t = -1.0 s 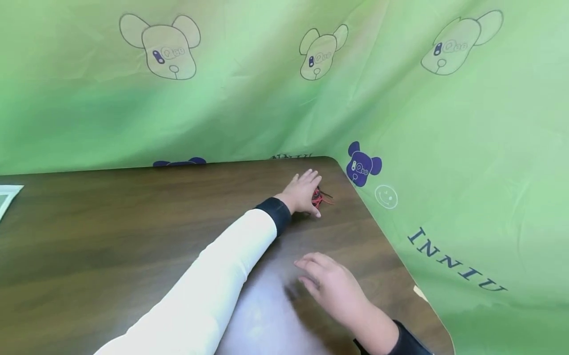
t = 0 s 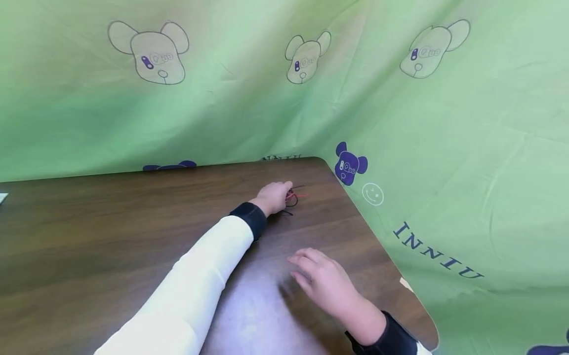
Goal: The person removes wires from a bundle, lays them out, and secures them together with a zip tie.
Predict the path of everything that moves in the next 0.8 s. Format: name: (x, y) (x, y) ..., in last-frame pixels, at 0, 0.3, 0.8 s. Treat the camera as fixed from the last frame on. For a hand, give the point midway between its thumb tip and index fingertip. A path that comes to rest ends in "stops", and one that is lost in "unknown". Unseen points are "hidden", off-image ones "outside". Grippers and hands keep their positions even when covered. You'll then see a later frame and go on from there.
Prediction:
tangled bundle of red and black wires: (291, 198) (261, 202) (186, 212)
left hand: (286, 199) (259, 200) (188, 203)
right hand: (292, 272) (279, 269) (234, 239)

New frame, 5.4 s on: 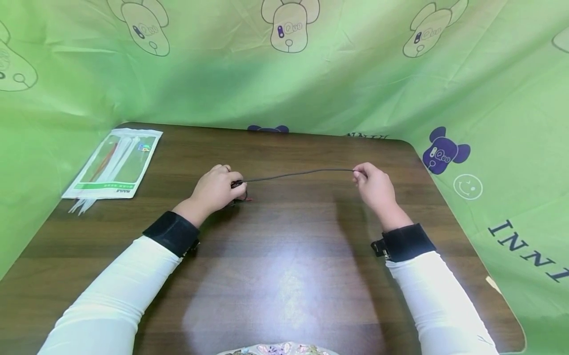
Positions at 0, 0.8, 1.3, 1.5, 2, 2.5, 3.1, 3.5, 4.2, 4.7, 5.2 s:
tangled bundle of red and black wires: (238, 188) (220, 181) (216, 181) (215, 181) (215, 184) (215, 185) (217, 187) (214, 187) (212, 185) (217, 184) (217, 186)
left hand: (241, 184) (225, 173) (218, 178) (217, 180) (215, 186) (214, 189) (213, 192) (210, 189) (209, 185) (217, 181) (217, 184)
right hand: (359, 172) (363, 167) (364, 164) (366, 163) (372, 157) (380, 157) (384, 156) (392, 157) (401, 158) (393, 159) (390, 155)

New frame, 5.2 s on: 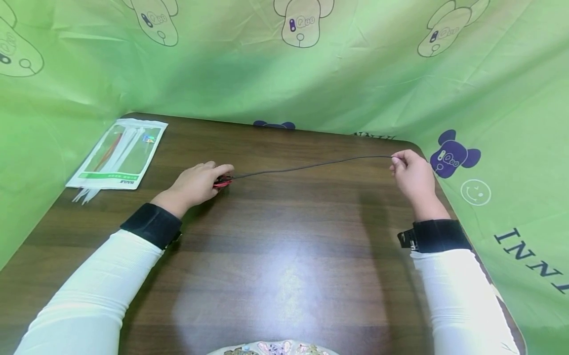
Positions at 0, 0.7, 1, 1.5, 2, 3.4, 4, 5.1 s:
tangled bundle of red and black wires: (222, 181) (222, 184) (221, 181) (224, 178) (223, 176) (216, 175) (219, 169) (217, 179)
right hand: (401, 157) (414, 156) (413, 159) (413, 158) (415, 154) (418, 160) (416, 159) (426, 154)

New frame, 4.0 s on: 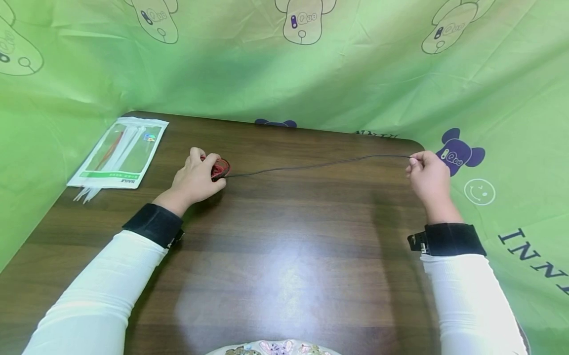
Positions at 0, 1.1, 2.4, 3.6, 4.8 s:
tangled bundle of red and black wires: (220, 169) (218, 178) (216, 174) (218, 176) (230, 189)
single black wire: (317, 165) (322, 167) (323, 162) (323, 165) (335, 177)
left hand: (219, 169) (212, 179) (216, 172) (213, 165) (228, 163)
right hand: (419, 158) (430, 154) (441, 150) (434, 163) (439, 167)

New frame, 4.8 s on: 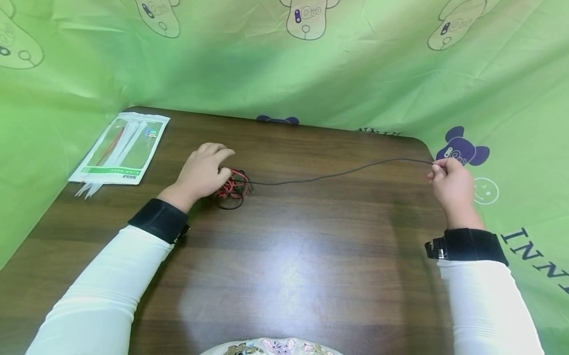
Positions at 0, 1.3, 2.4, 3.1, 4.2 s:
tangled bundle of red and black wires: (232, 186) (237, 185) (216, 164) (216, 169) (218, 164)
single black wire: (338, 175) (341, 169) (330, 163) (333, 163) (337, 163)
left hand: (230, 160) (233, 185) (204, 169) (208, 172) (208, 167)
right hand: (444, 166) (450, 158) (445, 162) (450, 159) (454, 158)

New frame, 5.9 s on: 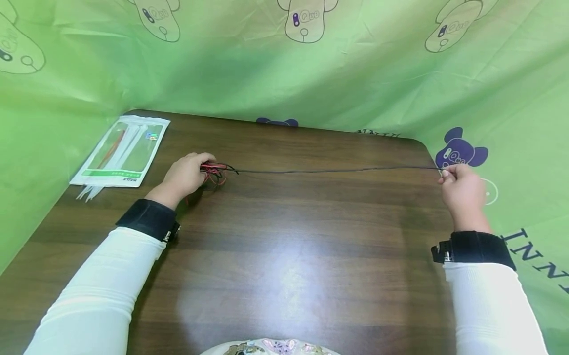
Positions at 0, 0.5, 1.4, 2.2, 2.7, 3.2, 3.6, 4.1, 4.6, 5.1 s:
tangled bundle of red and black wires: (213, 172) (213, 170) (207, 171) (188, 168) (192, 166) (183, 170) stops
single black wire: (336, 171) (333, 168) (331, 168) (329, 197) (328, 201) (331, 201) (324, 190) (312, 170) stops
left hand: (205, 166) (202, 172) (199, 170) (177, 168) (188, 163) (206, 181) (199, 172) (182, 147) (173, 153) (174, 159)
right hand: (455, 171) (456, 163) (461, 167) (477, 176) (478, 175) (479, 175) (473, 175) (462, 179) (462, 181) (470, 182)

